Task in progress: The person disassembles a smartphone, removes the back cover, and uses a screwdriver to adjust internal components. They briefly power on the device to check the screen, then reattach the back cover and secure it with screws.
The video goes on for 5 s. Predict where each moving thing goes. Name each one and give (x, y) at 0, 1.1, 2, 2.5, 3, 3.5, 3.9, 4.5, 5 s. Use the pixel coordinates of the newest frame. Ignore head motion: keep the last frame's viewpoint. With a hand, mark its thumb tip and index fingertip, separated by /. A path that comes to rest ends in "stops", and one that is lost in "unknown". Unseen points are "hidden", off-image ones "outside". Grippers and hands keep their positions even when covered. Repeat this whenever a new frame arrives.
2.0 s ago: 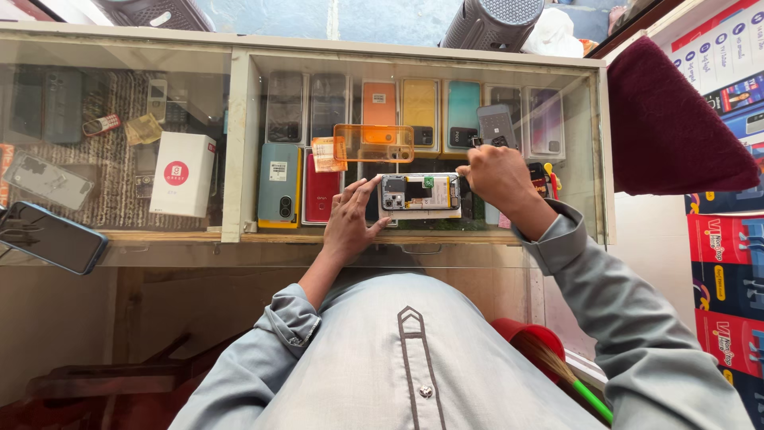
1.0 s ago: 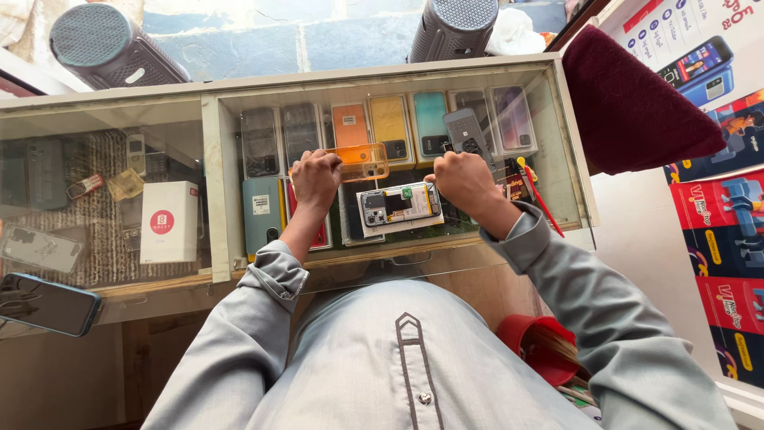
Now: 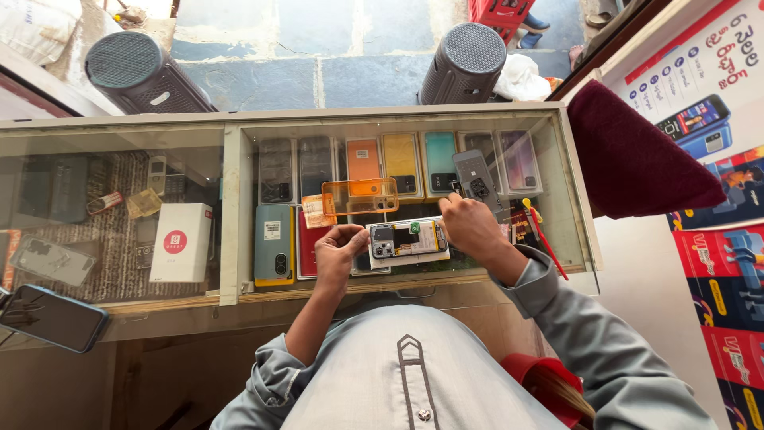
green precision screwdriver: (455, 193) (430, 249) (438, 255) (482, 234) (472, 233) (471, 230) (469, 229) (460, 230) (454, 226)
left hand: (365, 232)/(364, 230) (379, 241)/(380, 236) (392, 251)/(390, 238) (392, 260)/(378, 222) stops
right hand: (439, 223)/(450, 218) (424, 249)/(428, 242) (432, 258)/(434, 250) (480, 234)/(489, 230) (466, 233)/(476, 230) (462, 229)/(471, 225) (461, 229)/(471, 224) (455, 230)/(461, 225) (449, 231)/(461, 220)

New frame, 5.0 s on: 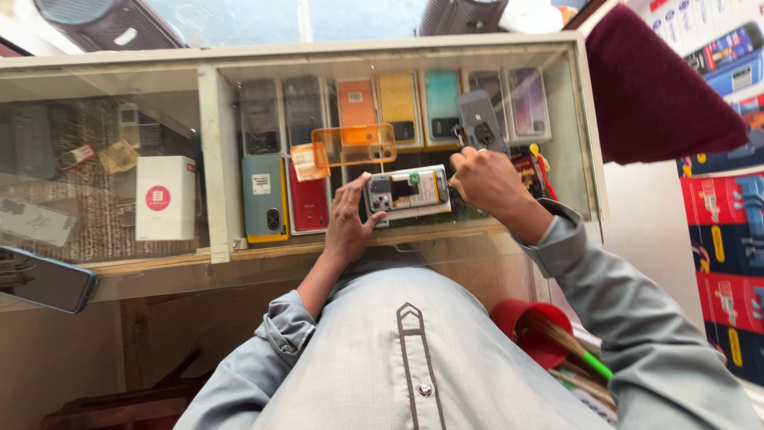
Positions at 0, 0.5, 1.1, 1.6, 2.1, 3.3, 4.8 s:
green precision screwdriver: (455, 179) (455, 177) (453, 178) (453, 179) (451, 179) (467, 180) (437, 199)
left hand: (387, 216)/(366, 174) (388, 213)/(366, 173) (385, 214)/(365, 173) (384, 216)/(365, 173) (384, 217)/(365, 176) (353, 151)/(347, 150) (392, 195)/(390, 186)
right hand: (450, 185)/(463, 173) (454, 182)/(461, 169) (448, 178)/(469, 176) (448, 179)/(470, 180) (447, 178)/(466, 180) (460, 179)/(469, 172) (433, 200)/(438, 194)

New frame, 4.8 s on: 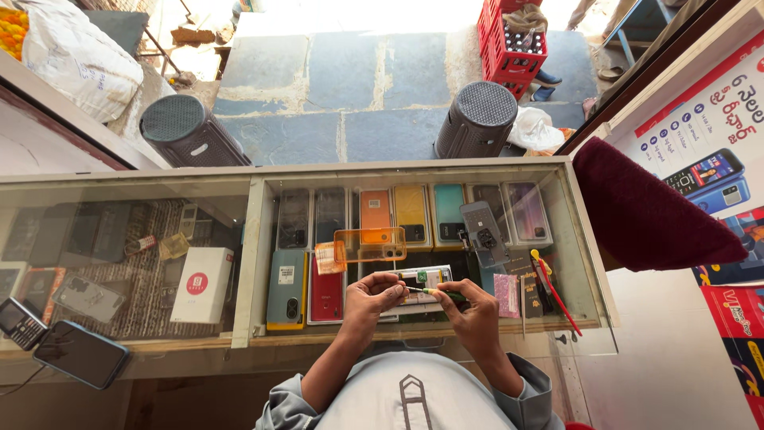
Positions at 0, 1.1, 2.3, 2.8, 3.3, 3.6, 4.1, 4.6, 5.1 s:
green precision screwdriver: (438, 293) (449, 304) (483, 293) (487, 292) (480, 287) (473, 285) (468, 285) (462, 283) (457, 286)
left hand: (399, 287)/(398, 278) (411, 306)/(410, 301) (399, 311)/(382, 271) (400, 307)/(383, 266) (398, 300)/(383, 264) stops
right hand: (435, 293)/(440, 288) (450, 301)/(460, 285) (475, 289)/(492, 274) (480, 288)/(497, 273) (472, 285)/(486, 269) (461, 284)/(474, 267) (457, 284)/(467, 266) (453, 283)/(461, 265) (453, 286)/(465, 284)

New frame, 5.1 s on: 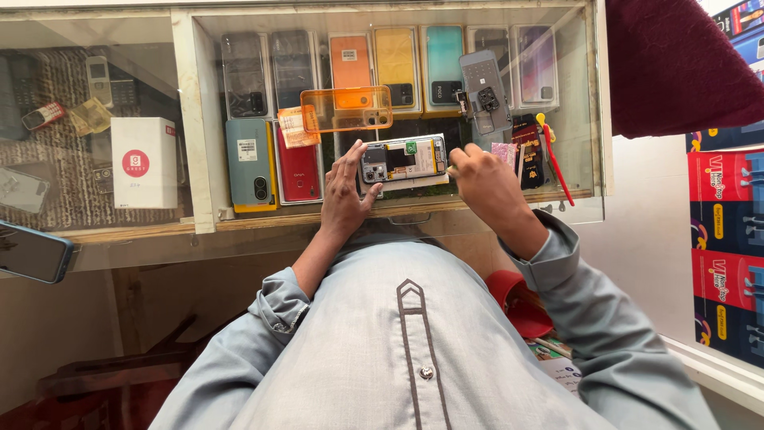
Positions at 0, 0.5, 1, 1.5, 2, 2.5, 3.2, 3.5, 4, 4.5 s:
green precision screwdriver: (451, 171) (440, 171) (443, 169) (441, 172) (441, 170) (440, 170) (442, 167) (441, 166) (445, 165) (473, 160)
left hand: (381, 188)/(362, 145) (348, 148)/(332, 113) (320, 137)/(317, 73) (322, 132)/(324, 81) (327, 131)/(316, 72) (370, 174)/(356, 140) (379, 192)/(358, 141) (381, 192)/(360, 141) (380, 190)/(359, 140) (402, 249)/(396, 206)
right hand: (446, 171)/(460, 168) (434, 171)/(450, 169) (453, 174)/(452, 174) (437, 176)/(456, 175) (438, 174)/(458, 173) (438, 172)/(462, 173) (439, 169)/(457, 171) (439, 165)/(455, 168) (442, 164)/(462, 169) (477, 166)/(483, 151)

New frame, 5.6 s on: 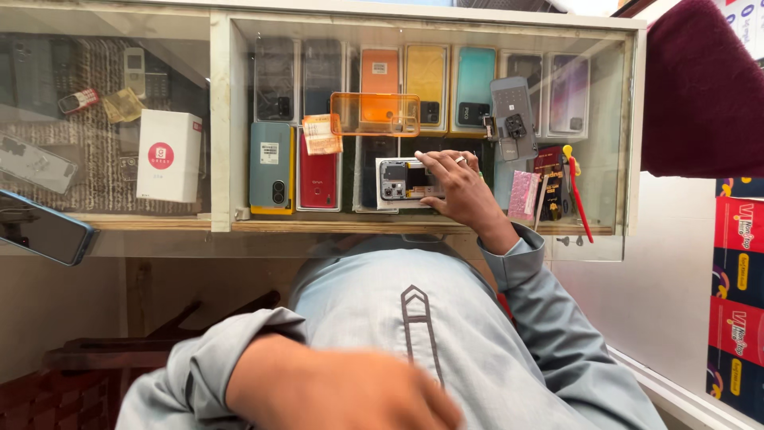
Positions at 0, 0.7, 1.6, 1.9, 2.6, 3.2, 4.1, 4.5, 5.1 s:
smartphone with exposed internals: (420, 180) (425, 173) (467, 169) (444, 175) (422, 187) (422, 182) (419, 171) stops
left hand: outside (342, 199)/(345, 207) (377, 204)/(378, 208) (388, 183)/(395, 174) (394, 181)/(408, 172) (394, 184)/(406, 170) (392, 177)/(402, 160) stops
right hand: (422, 205)/(419, 152) (428, 195)/(435, 144) (491, 153)/(438, 145) (469, 158)/(418, 159) (420, 234)/(427, 160) (441, 182)/(426, 166) (440, 186)/(430, 153) (447, 181)/(431, 152) (448, 182)/(431, 154)

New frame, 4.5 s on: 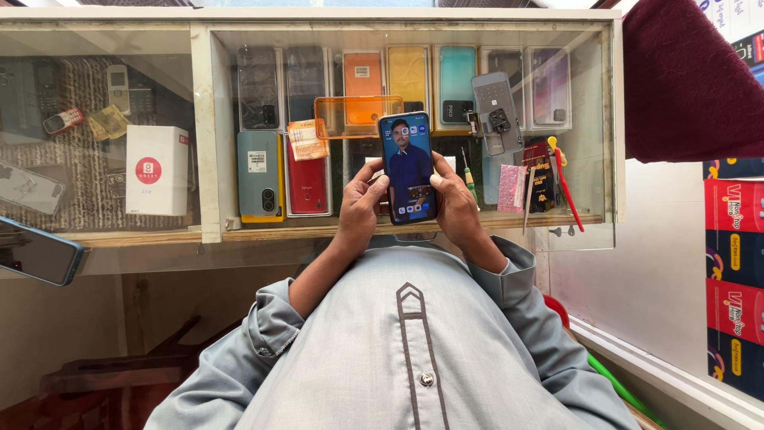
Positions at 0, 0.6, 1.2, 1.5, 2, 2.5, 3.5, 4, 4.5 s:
smartphone with exposed internals: (408, 168) (409, 170) (414, 172) (412, 173) (421, 163) (410, 185) (410, 177) stops
black camera cover plate: (498, 121) (498, 121) (498, 121) (498, 121) (498, 121) (498, 121) (497, 117) (512, 109) (474, 162)
left hand: (384, 177)/(394, 162) (384, 177)/(395, 162) (392, 182)/(397, 164) (391, 183)/(400, 166) (363, 176)/(366, 163) (364, 205)/(360, 159) (394, 203)/(380, 149) (391, 204)/(378, 149) (378, 182)/(377, 165)
right hand: (436, 176)/(420, 149) (437, 177)/(420, 151) (446, 173)/(424, 154) (457, 168)/(401, 178) (428, 180)/(420, 149) (414, 211)/(412, 152) (498, 127)/(506, 118) (517, 105)/(518, 109) (480, 174)/(490, 150)

